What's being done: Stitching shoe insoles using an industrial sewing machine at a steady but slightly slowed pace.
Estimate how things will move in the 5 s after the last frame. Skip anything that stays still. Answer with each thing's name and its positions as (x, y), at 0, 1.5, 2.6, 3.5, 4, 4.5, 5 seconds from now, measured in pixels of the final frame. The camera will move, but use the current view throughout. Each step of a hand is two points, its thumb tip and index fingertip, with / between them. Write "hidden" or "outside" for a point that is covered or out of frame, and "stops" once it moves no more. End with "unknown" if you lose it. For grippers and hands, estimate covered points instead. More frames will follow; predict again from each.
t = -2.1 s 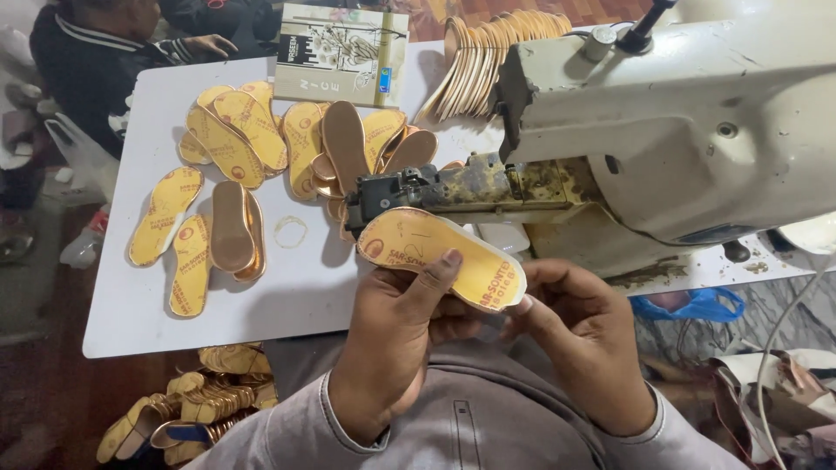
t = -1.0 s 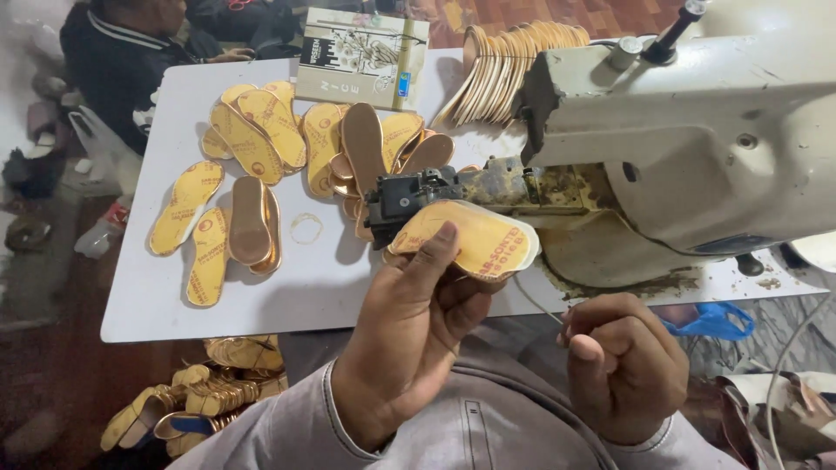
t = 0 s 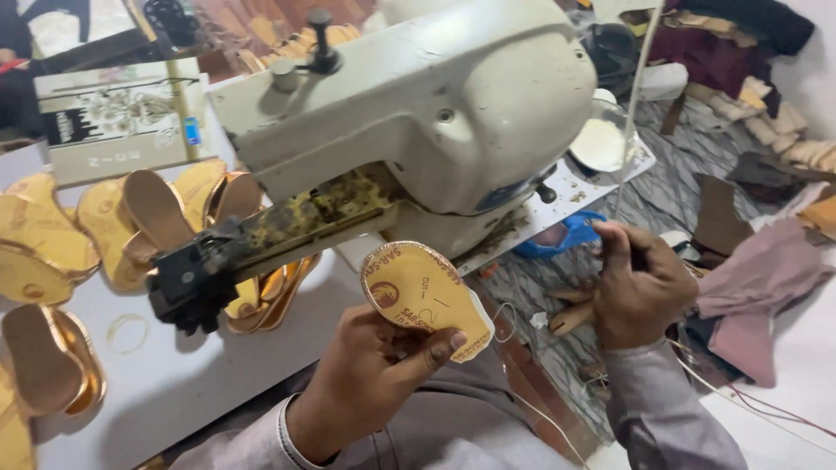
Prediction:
yellow insole with loose white edging: (426, 299) (484, 240) (373, 325) (269, 328) (264, 325) (258, 312) (364, 293)
left hand: (459, 344)/(459, 329) (503, 264)/(480, 287) (399, 351)/(427, 344) (300, 351)/(333, 325) (297, 349)/(321, 322) (276, 330)/(297, 293) (402, 320)/(401, 364)
right hand: (606, 225)/(607, 227) (580, 173)/(563, 147) (467, 451)/(421, 300) outside/(397, 329) outside/(399, 340) (400, 468)/(386, 322) (578, 198)/(563, 158)

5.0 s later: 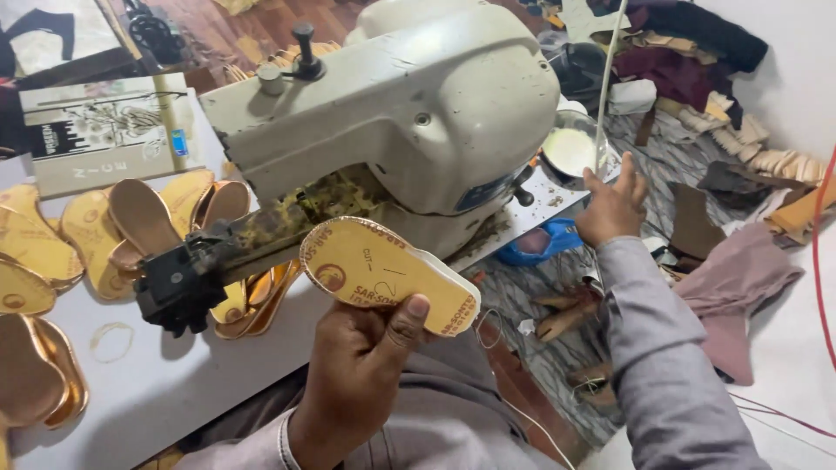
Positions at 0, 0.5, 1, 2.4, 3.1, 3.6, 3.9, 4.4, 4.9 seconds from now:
yellow insole with loose white edging: (388, 275) (397, 264) (373, 258) (250, 296) (282, 296) (246, 298) (238, 304) (267, 304) (254, 299)
left hand: (422, 303)/(416, 346) (429, 293)/(396, 345) (393, 276)/(418, 266) (288, 307)/(315, 283) (308, 299)/(338, 286) (286, 302)/(304, 281) (288, 312)/(310, 297) (311, 314)/(331, 305) (304, 310)/(332, 309)
right hand: (596, 213)/(583, 173) (599, 191)/(581, 165) (608, 211)/(609, 176) (405, 334)/(386, 298) (418, 292)/(380, 279) (412, 318)/(376, 307) (407, 325)/(366, 319) (417, 308)/(370, 280) (437, 295)/(349, 282)

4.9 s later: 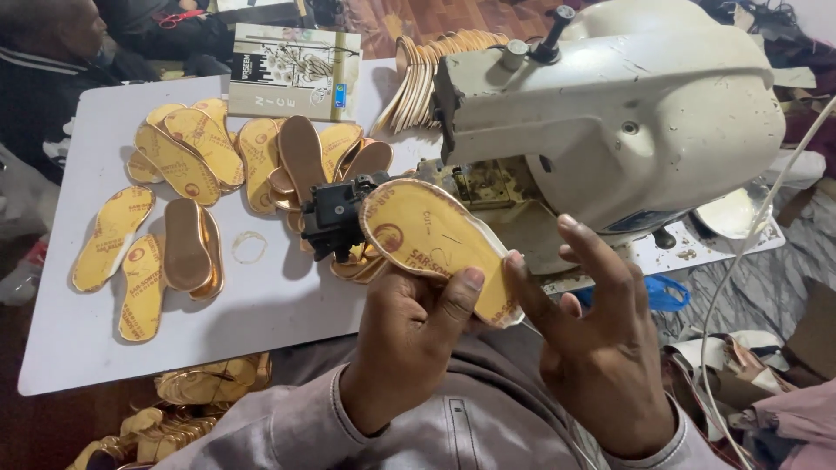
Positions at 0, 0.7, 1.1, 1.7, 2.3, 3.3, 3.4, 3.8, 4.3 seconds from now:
yellow insole with loose white edging: (441, 249) (465, 273) (451, 268) (197, 246) (100, 230) (45, 261) stops
small stack of bronze insoles: (192, 248) (192, 248) (192, 248) (192, 248) (192, 248) (192, 248) (192, 248) (192, 248) (207, 237)
left hand: (477, 275)/(490, 283) (485, 301)/(483, 305) (475, 296)/(477, 302) (201, 257)/(213, 265) (90, 225)/(100, 242) (89, 341)/(99, 273) (62, 333)/(80, 276) (79, 336)/(115, 273) (251, 288)/(205, 252)
right hand: (588, 305)/(511, 264) (583, 300)/(500, 263) (552, 299)/(486, 267) (553, 322)/(529, 286) (408, 322)/(386, 341) (199, 365)/(146, 307) (251, 361)/(150, 322) (245, 356)/(148, 311) (309, 317)/(263, 298)

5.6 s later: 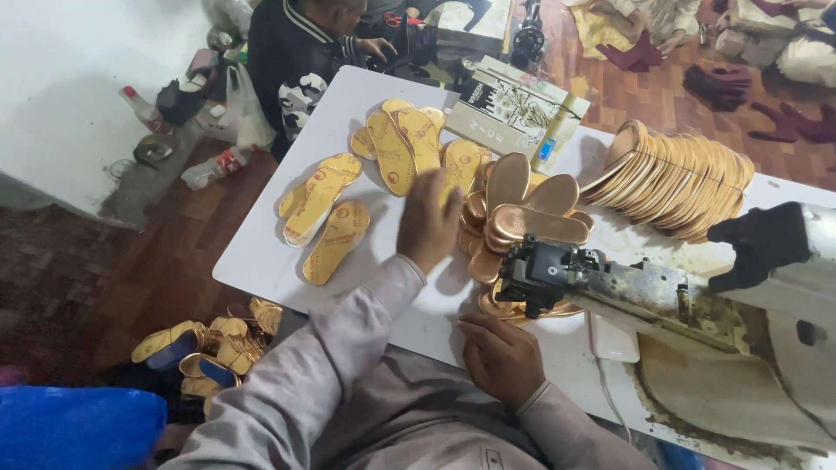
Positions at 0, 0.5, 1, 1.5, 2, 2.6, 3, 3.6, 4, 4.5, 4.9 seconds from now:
bunch of yellow printed insoles: (417, 141) (422, 144) (425, 146) (371, 130) (344, 216) (411, 273) stops
yellow printed insole: (391, 153) (397, 161) (386, 195) (388, 214) (435, 303) (403, 295) (403, 295) (403, 295) (403, 295) hidden hidden
bronze insole with yellow underside: hidden hidden hidden hidden (420, 192) (431, 191) (445, 199) (445, 199) (415, 157) (375, 260) (395, 271)
small bunch of yellow insoles: (461, 170) (461, 170) (461, 170) (461, 170) (461, 170) (461, 170) (461, 170) (476, 152) (426, 70) (410, 207) (434, 231)
left hand: (456, 187)/(444, 164) (422, 132)/(361, 101) (429, 140)/(410, 142) (369, 116)/(358, 135) (353, 228)/(345, 234) (446, 183)/(400, 140) (456, 179)/(439, 189) (464, 180)/(458, 177) (427, 121)/(418, 122) (382, 211)/(378, 227) (393, 226)/(392, 228)
right hand: (469, 338)/(459, 327) (464, 338)/(455, 321) (421, 253)/(450, 209) (408, 273)/(445, 223) (459, 313)/(458, 294) (433, 307)/(441, 267) (427, 313)/(436, 275) (428, 314)/(435, 274) (427, 312)/(432, 274) (440, 295)/(439, 264) (442, 302)/(447, 266)

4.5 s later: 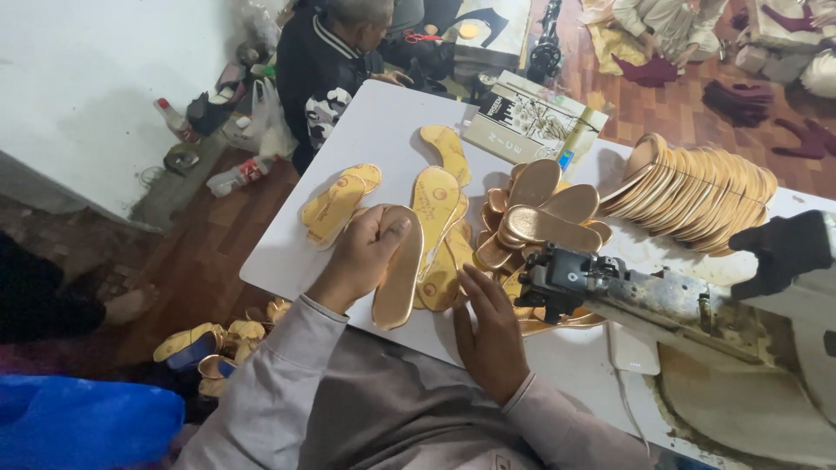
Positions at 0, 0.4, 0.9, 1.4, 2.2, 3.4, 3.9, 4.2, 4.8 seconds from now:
bronze insole with yellow underside: (397, 268) (416, 279) (467, 291) (453, 285) hidden hidden hidden hidden hidden
small bunch of yellow insoles: (436, 215) (464, 249) stops
yellow printed insole with gold rim: (445, 153) (445, 153) (445, 153) (453, 158) (452, 257) (441, 265) (464, 271) (488, 274) (513, 278)
left hand: (406, 221)/(401, 236) (415, 235)/(413, 237) (430, 232)/(440, 230) (459, 160)/(426, 138) (466, 293)/(462, 264) (459, 294)/(455, 264) (473, 305)/(463, 264) (506, 316)/(486, 277) (503, 299)/(501, 268)
right hand: (459, 303)/(459, 273) (461, 310)/(467, 275) (463, 314)/(463, 325) (475, 312)/(469, 285) (498, 305)/(497, 277) (527, 330)/(540, 332) (551, 307)/(530, 298) (519, 330)/(514, 305) (543, 315)/(522, 303)

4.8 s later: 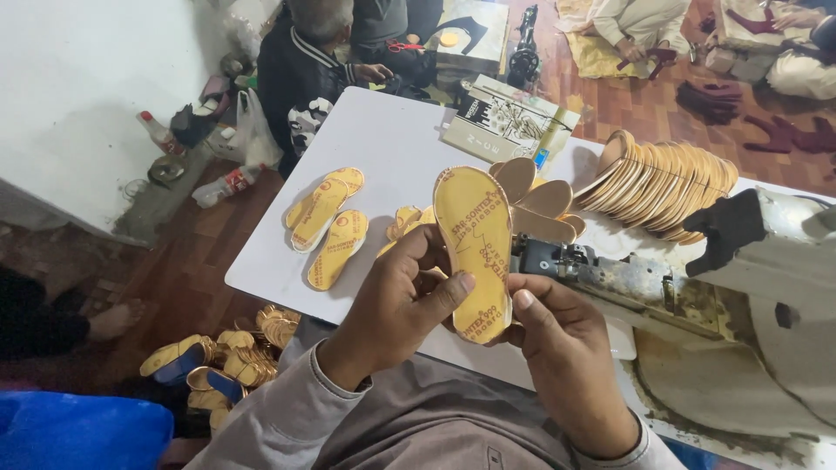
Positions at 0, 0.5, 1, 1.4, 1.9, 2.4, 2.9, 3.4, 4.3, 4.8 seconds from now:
yellow printed insole with gold rim: (474, 255) (479, 267) (494, 272) (509, 253) (500, 249) (490, 256) (480, 251) (488, 230) (492, 234) (481, 259)
left hand: (472, 280)/(471, 253) (485, 296)/(483, 260) (509, 309)/(502, 271) (522, 296)/(509, 261) (515, 287)/(505, 248) (522, 302)/(493, 289) (511, 296)/(483, 276) (508, 268)/(493, 220) (516, 277)/(495, 240) (504, 295)/(486, 262)
right hand: (513, 296)/(495, 287) (528, 300)/(478, 306) (533, 312)/(508, 336) (544, 303)/(525, 333) (560, 301)/(508, 296) (551, 311)/(534, 347) (548, 314)/(531, 347) (569, 299)/(523, 317) (543, 280)/(526, 318) (523, 301)/(511, 344)

